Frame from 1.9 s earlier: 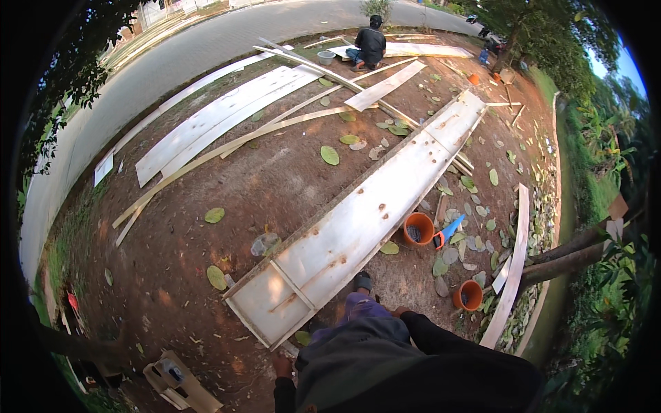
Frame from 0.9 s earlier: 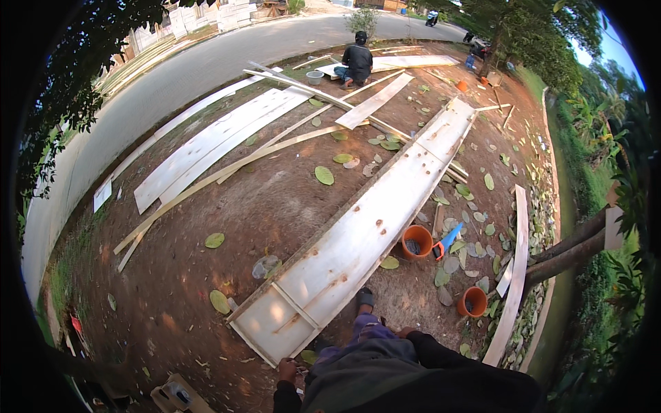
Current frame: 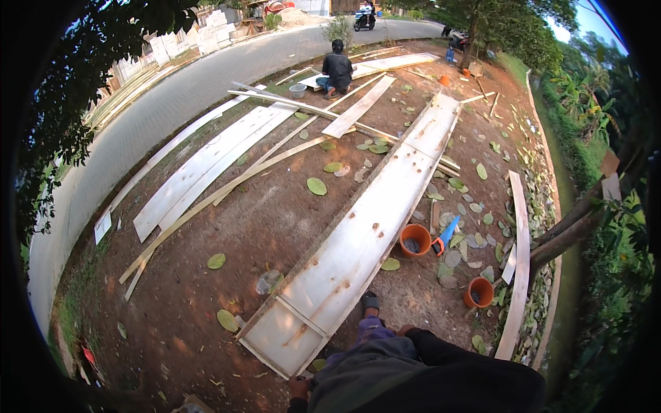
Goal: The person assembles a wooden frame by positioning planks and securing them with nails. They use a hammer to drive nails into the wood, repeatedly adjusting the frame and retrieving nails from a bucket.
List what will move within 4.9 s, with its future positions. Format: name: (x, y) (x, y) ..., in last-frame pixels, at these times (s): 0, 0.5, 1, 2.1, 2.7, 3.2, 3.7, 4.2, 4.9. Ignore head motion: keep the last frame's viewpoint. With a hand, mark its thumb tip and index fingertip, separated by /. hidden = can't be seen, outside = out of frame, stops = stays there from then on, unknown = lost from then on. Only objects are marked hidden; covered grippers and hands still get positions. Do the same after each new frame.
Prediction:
hammer with wooden handle: hidden hidden hidden hidden (326, 301) (292, 302) (311, 304) (326, 314) (314, 322)
bunch of nails: hidden hidden (320, 345) hidden hidden hidden hidden hidden (308, 330)
left hand: (309, 380)/(306, 379) (309, 380)/(308, 380) (299, 327)/(327, 319) (271, 287)/(297, 281) (319, 326)/(321, 332) (328, 329)/(324, 334) (322, 326)/(320, 334) (311, 319)/(311, 328) (309, 324)/(310, 328)
right hand: (389, 335)/(399, 334) (391, 337)/(401, 328) (386, 323)/(398, 325) (363, 314)/(373, 311) (340, 306)/(343, 309) (301, 304)/(302, 307) (320, 308)/(319, 311) (334, 321)/(334, 324) (324, 326)/(325, 330)

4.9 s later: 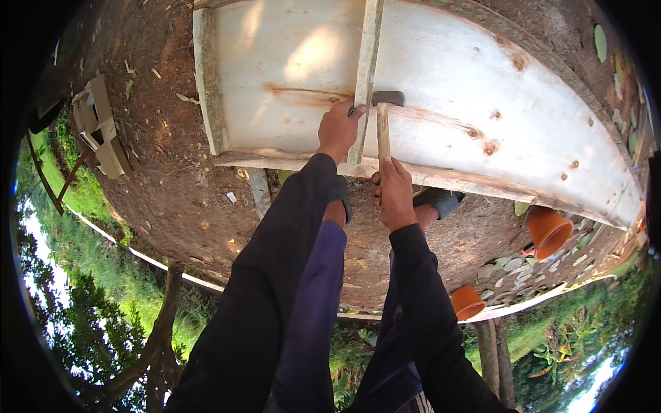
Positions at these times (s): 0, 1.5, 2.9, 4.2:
hammer with wooden handle: (384, 126) (375, 146) (359, 97) (416, 237)
bunch of nails: (352, 109) (339, 108) (286, 248) (309, 267)
short wooden cross brace: (366, 74) (351, 75) (346, 61) (346, 61)
left hand: (369, 108)/(358, 110) (348, 105)/(344, 105) (288, 247)/(286, 249) (312, 273)/(309, 267)
right hand: (388, 161)/(379, 166) (369, 179)/(362, 182) (372, 133)/(383, 138) (406, 273)/(409, 276)

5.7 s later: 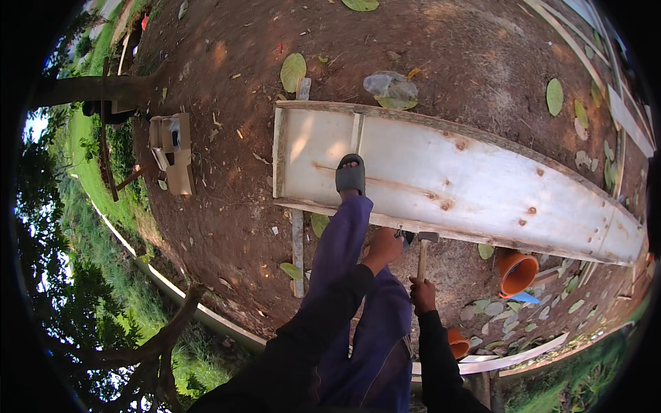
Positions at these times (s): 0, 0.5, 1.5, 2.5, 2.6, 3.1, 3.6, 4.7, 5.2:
hammer with wooden handle: (423, 256) (412, 229) (434, 281) (389, 114) (387, 111) (397, 70) (377, 75) (387, 47) (373, 67)
bunch of nails: (399, 234) (350, 180) (413, 223) (363, 101) (362, 102) (362, 102) stops
clear plastic bag: (390, 87) (390, 87) (390, 87) (390, 87) (390, 87) (383, 45) hidden hidden hidden
left hand: (402, 238)/(395, 240) (357, 180)/(353, 184) (417, 226)/(411, 228) (365, 100)/(362, 104) (365, 101)/(362, 106) (364, 102)/(363, 106) (369, 100)/(363, 104) stops
right hand: (412, 277)/(413, 280) (405, 255)/(406, 259) (426, 295)/(424, 302) (388, 134)/(390, 145) (389, 129)/(394, 138) (402, 85)/(408, 93) (388, 84)/(394, 95) (392, 56)/(396, 67) (383, 76)/(391, 84)

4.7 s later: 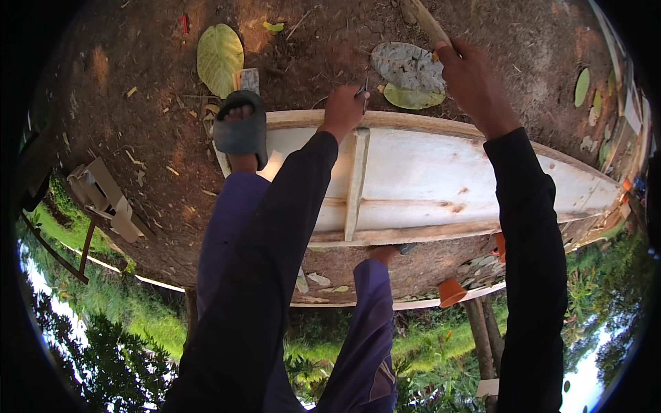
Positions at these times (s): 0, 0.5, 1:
hammer with wooden handle: (428, 21) (391, 57) (390, 74)
short wooden cross brace: (356, 184) (356, 184) (351, 169)
left hand: (369, 93)/(363, 101) (367, 95)/(357, 103) (362, 163)/(349, 168)
right hand: (443, 48)/(442, 65) (419, 87)/(428, 97) (412, 108)/(417, 122)

